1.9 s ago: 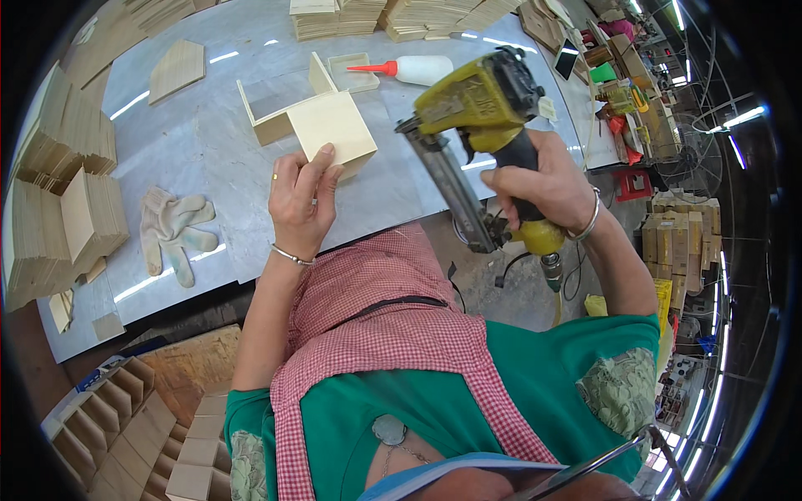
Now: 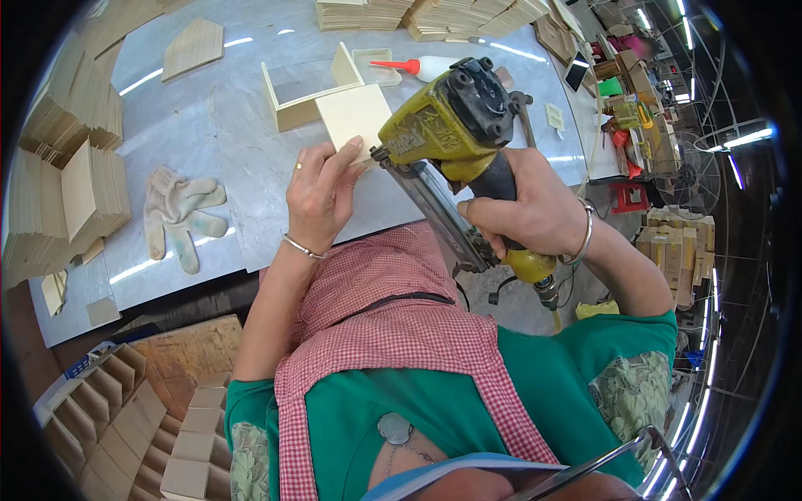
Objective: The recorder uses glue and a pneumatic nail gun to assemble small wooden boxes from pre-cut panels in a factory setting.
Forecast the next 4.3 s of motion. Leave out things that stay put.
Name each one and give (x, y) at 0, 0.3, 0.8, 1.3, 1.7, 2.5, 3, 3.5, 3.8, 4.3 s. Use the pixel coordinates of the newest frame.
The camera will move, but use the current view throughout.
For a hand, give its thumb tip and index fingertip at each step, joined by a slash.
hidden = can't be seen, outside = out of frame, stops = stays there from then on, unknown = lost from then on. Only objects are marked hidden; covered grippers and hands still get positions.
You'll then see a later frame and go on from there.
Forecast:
yellow pneumatic nail gun: (461, 148) (458, 150) (434, 156) (441, 148) (516, 144) (503, 128) stops
white glue bottle with red nozzle: (434, 68) (434, 68) (434, 68) (434, 68) (434, 68) (434, 68) (469, 67) (459, 99) (448, 105) (459, 105)
joined plywood panel assembly: (358, 140) (355, 142) (348, 128) (348, 131) (378, 175) (333, 166) (345, 172) (352, 163) stops
left hand: (352, 163)/(353, 142) (343, 167)/(347, 148) (343, 175)/(348, 144) (339, 180)/(347, 145) (321, 179)/(319, 172) (311, 219)/(289, 181) (325, 207)/(328, 191) (334, 187)/(327, 175) stops
right hand: (471, 211)/(481, 211) (470, 214)/(478, 210) (455, 223)/(454, 210) (465, 216)/(471, 196) (510, 170)/(520, 153) (468, 94)/(481, 74) (470, 76)/(477, 56) (478, 90)/(466, 64) (462, 98)/(459, 64) (473, 99)/(471, 66)

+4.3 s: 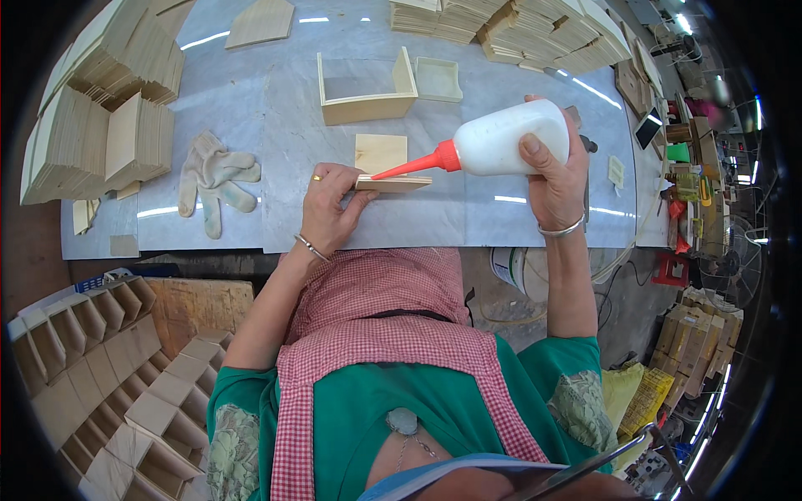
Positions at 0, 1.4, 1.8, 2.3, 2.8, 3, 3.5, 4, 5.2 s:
white glue bottle with red nozzle: (504, 142) (508, 101) stops
joined plywood panel assembly: (390, 178) (385, 177) (385, 177) (385, 177) (385, 177) (383, 179) (403, 183) stops
square plywood panel: outside outside outside (433, 21) (442, 123) (429, 123) (418, 136) (408, 138) (412, 141)
left hand: (369, 193)/(365, 178) (382, 24)/outside (391, 22)/outside (413, 25)/(403, 16) (343, 139)/(341, 116) (355, 192)/(348, 166) (379, 189)/(358, 146) (379, 180)/(377, 153) (370, 175)/(370, 151)
right hand: (523, 138)/(532, 99) (529, 88)/(516, 102) (528, 110)/(535, 107) (502, 89)/(501, 80) (455, 120)/(452, 139) (445, 121)/(438, 132) (429, 128)/(421, 138) (416, 130)/(406, 141) (437, 178)/(444, 173)

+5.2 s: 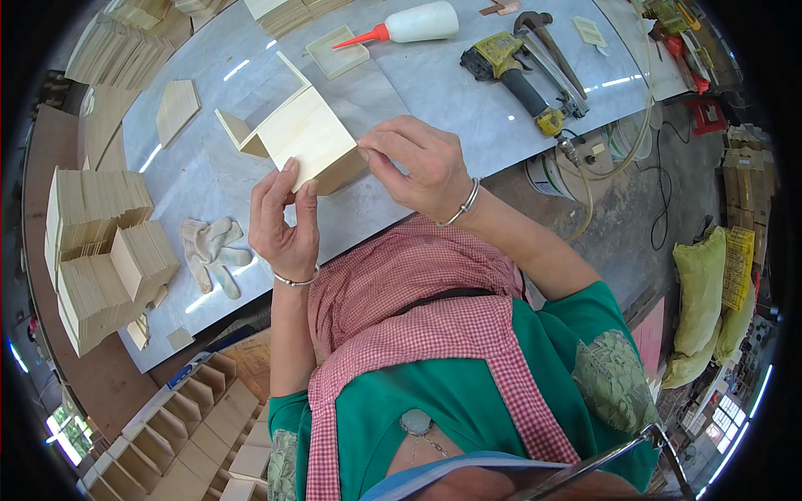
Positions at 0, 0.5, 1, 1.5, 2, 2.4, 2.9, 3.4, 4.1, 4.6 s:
yellow pneumatic nail gun: (508, 69) (508, 69) (508, 69) (506, 66) (521, 60) (414, 110) (406, 113) (343, 145) (317, 169) (293, 182)
joined plywood panel assembly: (336, 175) (336, 175) (337, 174) (334, 173) (337, 173) (341, 170) (337, 174) (333, 177) (325, 185) (317, 188)
square plywood panel: (306, 137) (306, 136) (307, 136) (305, 137) (307, 136) (308, 133) (305, 133) (302, 133) (300, 135) (290, 131)
right hand: (371, 147)/(370, 140) (373, 149)/(372, 140) (369, 150)/(370, 143) (521, 100)/(533, 66) (533, 112)/(538, 99) (454, 188)/(472, 176) (454, 188)/(474, 184) (411, 222)/(434, 205) (402, 240)/(417, 214) (383, 245)/(399, 218)

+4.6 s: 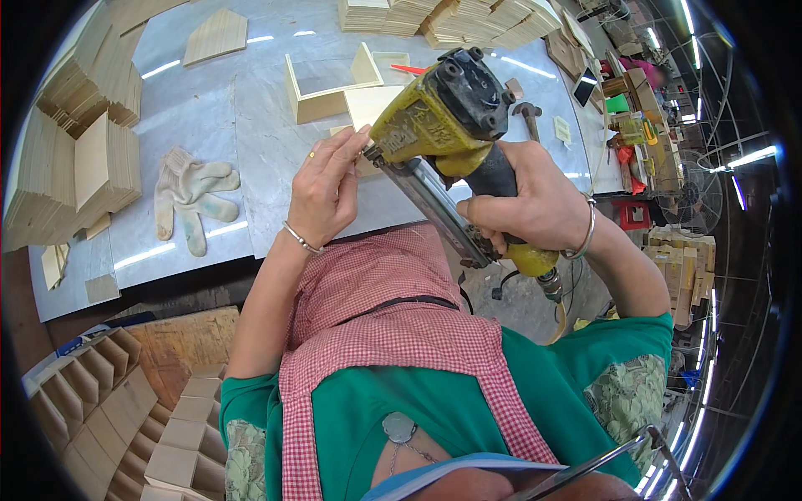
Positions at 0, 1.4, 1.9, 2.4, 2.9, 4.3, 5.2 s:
yellow pneumatic nail gun: (454, 138) (499, 141) (483, 141) stops
white glue bottle with red nozzle: (421, 71) (421, 71) (421, 71) (444, 88) (499, 79) (385, 40) (380, 15)
joined plywood panel assembly: (366, 165) (362, 165) (330, 172) (357, 174) stops
square plywood panel: (370, 108) (352, 125) (325, 136) (383, 148) stops
left hand: (347, 168)/(366, 130) (322, 167)/(330, 141) (310, 186)/(308, 176) (330, 191)/(354, 166) (342, 186)/(350, 158) (256, 188)/(247, 171) unknown
right hand: (474, 211)/(472, 201) (490, 172)/(501, 161) (489, 127)/(498, 124) (452, 96)/(458, 74) (518, 72)/(511, 63) (393, 20)/(397, 12) outside

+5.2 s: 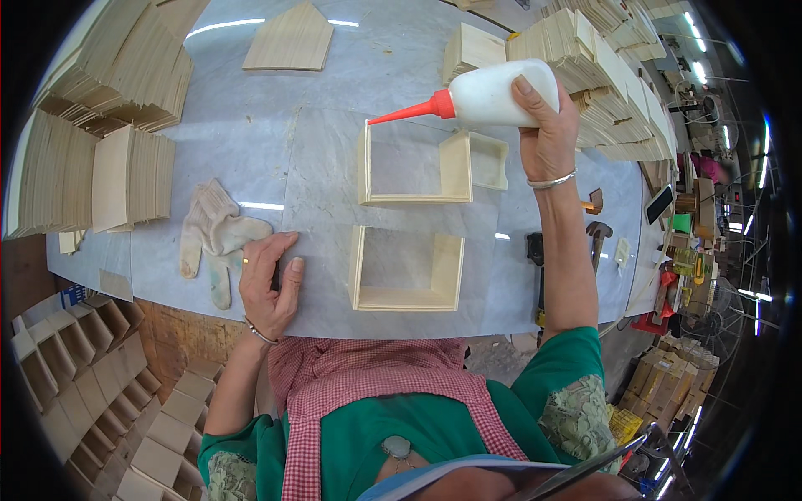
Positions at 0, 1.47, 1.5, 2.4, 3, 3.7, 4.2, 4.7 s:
white glue bottle with red nozzle: (496, 95) (560, 182) (562, 183) (575, 158) (573, 138) (581, 204) (532, 262) (498, 288)
joined plywood panel assembly: (405, 301) (405, 301) (405, 301) (405, 301) (405, 301) (405, 301) (422, 312) (415, 297)
square plywood panel: (447, 268) (447, 268) (447, 268) (447, 268) (447, 268) (447, 268) (457, 280) (454, 291)
right hand: (518, 81)/(521, 68) (571, 166)/(575, 144) (573, 167)/(577, 146) (586, 147)/(589, 131) (585, 127)/(589, 114) (596, 189)/(594, 171) (557, 239)/(551, 194) (530, 264)/(537, 202)

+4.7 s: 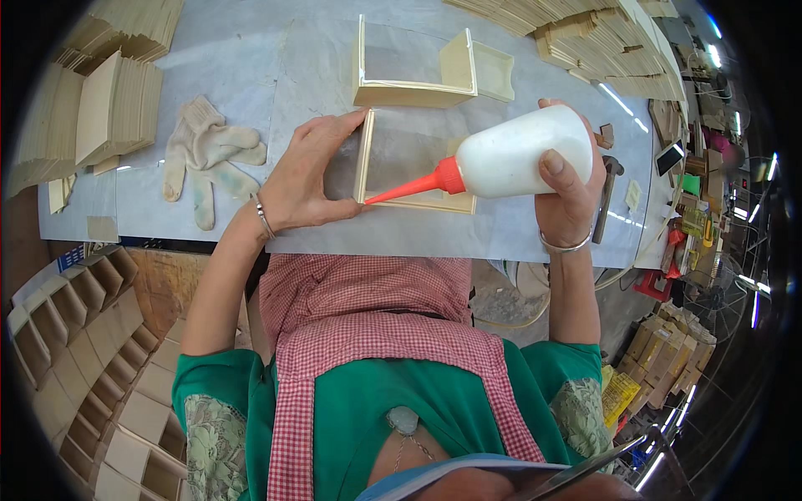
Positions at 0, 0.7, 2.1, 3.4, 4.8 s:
white glue bottle with red nozzle: (516, 155) (522, 116) (531, 171) (587, 199) (579, 101)
square plywood panel: (461, 200) (465, 179) (465, 155) (458, 168) (472, 170)
left hand: (352, 207)/(367, 113) (353, 203)/(368, 113) (358, 206)/(369, 113) (354, 206)/(363, 110) (368, 199)/(379, 106)
right hand: (548, 152)/(551, 101) (547, 110)/(555, 68) (557, 171)/(571, 118) (610, 200)/(620, 167) (600, 93)/(589, 92)

